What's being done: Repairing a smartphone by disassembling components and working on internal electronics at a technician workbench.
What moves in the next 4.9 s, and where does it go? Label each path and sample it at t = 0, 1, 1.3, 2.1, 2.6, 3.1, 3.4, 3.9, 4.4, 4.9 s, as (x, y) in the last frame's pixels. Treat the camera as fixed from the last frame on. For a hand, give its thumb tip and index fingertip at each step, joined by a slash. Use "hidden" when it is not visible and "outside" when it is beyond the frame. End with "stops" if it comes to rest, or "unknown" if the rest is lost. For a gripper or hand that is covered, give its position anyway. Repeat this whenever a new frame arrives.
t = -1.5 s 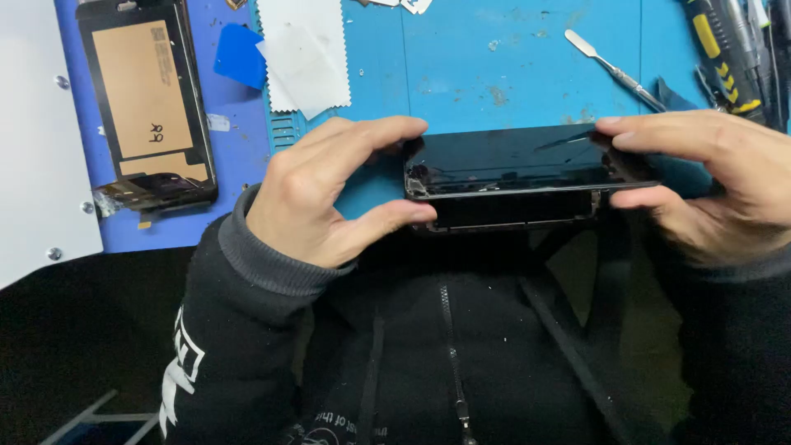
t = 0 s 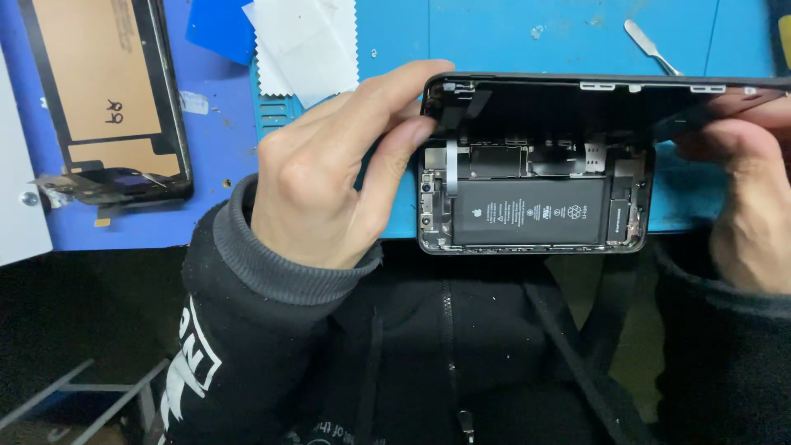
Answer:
black smartphone with hinged-open screen: (544, 167) (551, 159) (551, 158) (546, 151) (545, 145) (547, 161) (546, 160) (545, 161) (551, 157) (548, 150)
left hand: (416, 117)/(430, 75) (420, 122)/(408, 67) (413, 120)/(403, 54) (413, 113)/(409, 35) (408, 111)/(404, 26) (402, 122)/(409, 56) (399, 113)/(409, 53) (408, 118)/(408, 78) (410, 120)/(408, 71) (405, 109)/(412, 44)
right hand: (741, 131)/(718, 130) (726, 122)/(721, 104) (716, 127)/(730, 75) (715, 123)/(737, 89) (718, 119)/(723, 74) (583, 270)/(618, 241) (576, 271)/(614, 246) (565, 266)/(609, 257) (587, 270)/(615, 258) (623, 252)/(641, 241)

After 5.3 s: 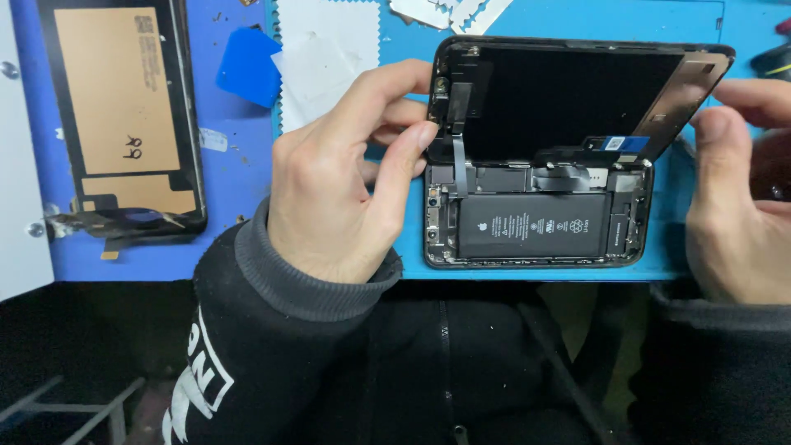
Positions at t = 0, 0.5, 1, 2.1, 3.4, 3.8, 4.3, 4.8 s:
left hand: (419, 123)/(428, 66) (423, 130)/(431, 85) (418, 126)/(421, 62) (422, 132)/(417, 81) (430, 142)/(424, 101) (436, 129)/(432, 85) (426, 128)/(427, 87) (433, 130)/(434, 81)
right hand: (709, 129)/(711, 108) (661, 145)/(718, 101) (657, 142)/(711, 80) (663, 149)/(662, 152) (695, 164)/(679, 167) (671, 152)/(670, 150) (663, 172)/(661, 180) (675, 153)/(665, 163)

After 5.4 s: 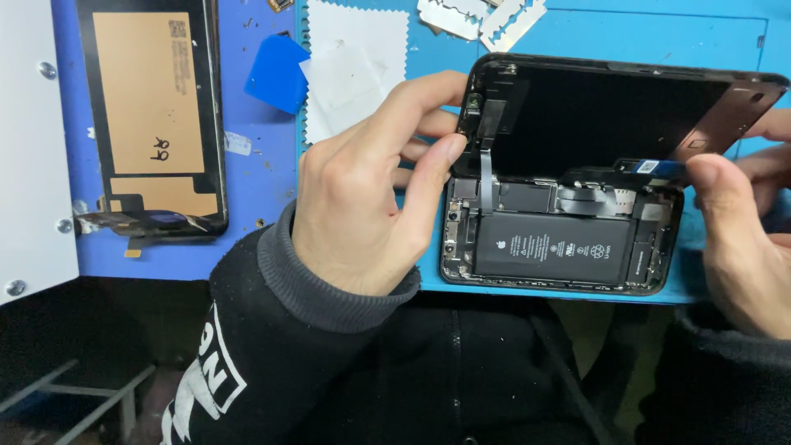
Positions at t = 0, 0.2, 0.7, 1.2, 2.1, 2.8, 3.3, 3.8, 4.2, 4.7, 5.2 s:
black smartphone with hinged-open screen: (571, 182) (592, 174) (609, 167) (615, 168) (605, 168) (618, 176) (592, 160) (579, 159) (557, 158) (552, 157) (555, 163)
metal pry spatula: hidden (761, 187) (761, 187) outside hidden hidden hidden hidden hidden hidden hidden
precision screwdriver with red cap: hidden hidden outside outside outside outside outside (785, 234) (707, 209) (720, 209) (718, 217)
left hand: (452, 138)/(460, 76) (465, 128)/(473, 64) (480, 117)/(476, 58) (485, 119)/(479, 56) (480, 123)/(474, 60) (474, 125)/(487, 62) (467, 120)/(474, 63) (467, 120)/(473, 74) (458, 122)/(465, 73) (455, 119)/(459, 74) (457, 124)/(460, 77)
right hand: (704, 158)/(710, 145) outside outside outside outside outside outside outside (765, 224)/(735, 206) (758, 200)/(733, 193) (732, 217)/(703, 214)

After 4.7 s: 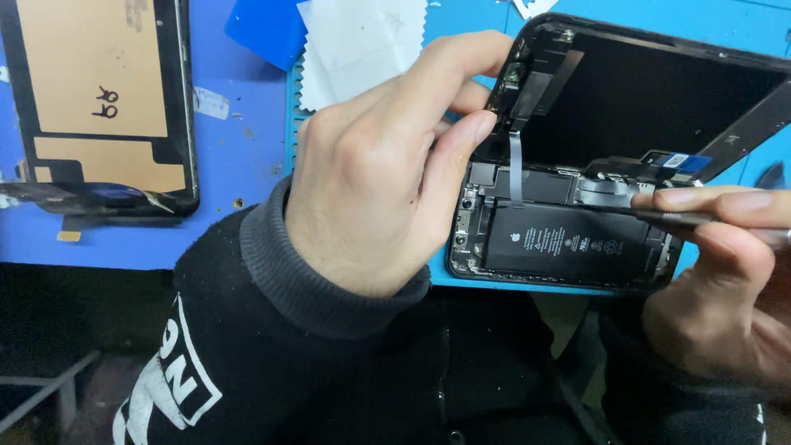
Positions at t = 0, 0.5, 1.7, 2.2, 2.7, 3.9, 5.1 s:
black smartphone with hinged-open screen: (587, 173) (589, 180) (594, 187) (594, 183) (596, 183) (594, 184) (591, 191)
precision screwdriver with red cap: (704, 224) (712, 236) (711, 230) (712, 232) (714, 227) (697, 229) (700, 240)
left hand: (470, 118)/(488, 65) (472, 124)/(487, 69) (473, 129)/(492, 71) (475, 126)/(492, 70) (486, 126)/(492, 75) (476, 128)/(491, 76) (478, 135)/(490, 73)
right hand: (754, 221)/(726, 211) (740, 241)/(706, 234) (756, 227)/(760, 213) outside/(767, 222) (789, 242)/(766, 211) (742, 252)/(739, 229) (730, 267)/(753, 205)

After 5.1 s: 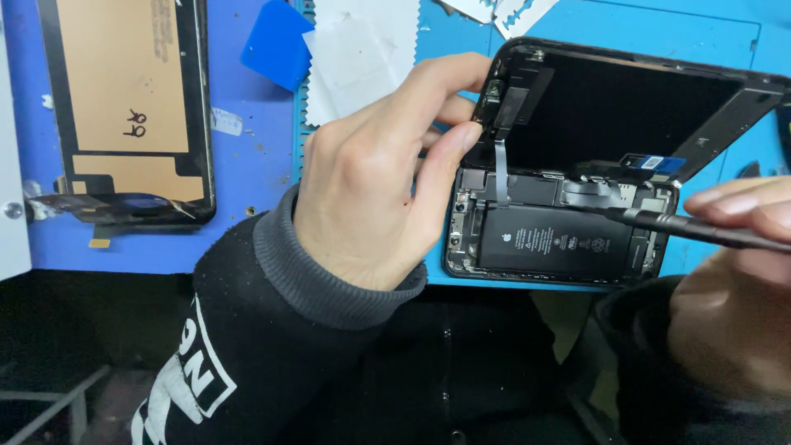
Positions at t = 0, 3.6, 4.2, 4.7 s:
black smartphone with hinged-open screen: (575, 176) (601, 90) stops
precision screwdriver with red cap: (690, 227) outside (763, 40) outside
left hand: (470, 127)/(478, 68) (485, 87)/(485, 24) (485, 84)/(485, 20) (484, 85)/(484, 27)
right hand: (720, 253)/(740, 193) outside (788, 57)/(761, 58) (735, 40)/outside

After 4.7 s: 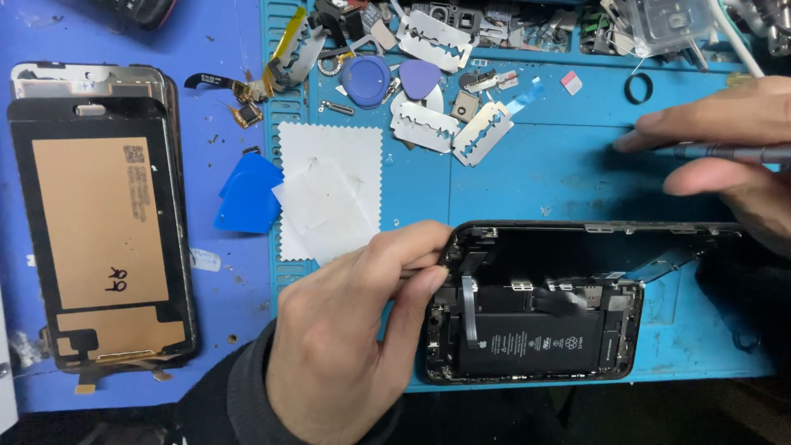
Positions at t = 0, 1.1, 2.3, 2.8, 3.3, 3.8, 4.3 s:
black smartphone with hinged-open screen: (541, 299) (548, 301) (552, 318) (526, 336) (518, 339) (514, 344) (509, 348)
precision screwdriver with red cap: (729, 152) (743, 130) (675, 90) (521, 118) (469, 60) (443, 78) (493, 51)
double-edge razor blade: (482, 133) (482, 133) (482, 133) (462, 154) (392, 144) (396, 133) hidden
double-edge razor blade: (425, 126) (425, 126) (425, 126) (425, 126) (390, 127) (401, 124) hidden
left hand: (435, 268)/(429, 232) (436, 267)/(440, 232) (440, 272)/(444, 241) (431, 282)/(432, 247) (431, 286)/(429, 250) (431, 288)/(434, 252) (428, 292)/(431, 260)
right hand: (673, 183)/(646, 122) (668, 153)/(656, 139) (603, 114)/(569, 83) (509, 162)/(473, 109) (417, 164)/(455, 142) (433, 152)/(431, 66) (461, 182)/(470, 143)

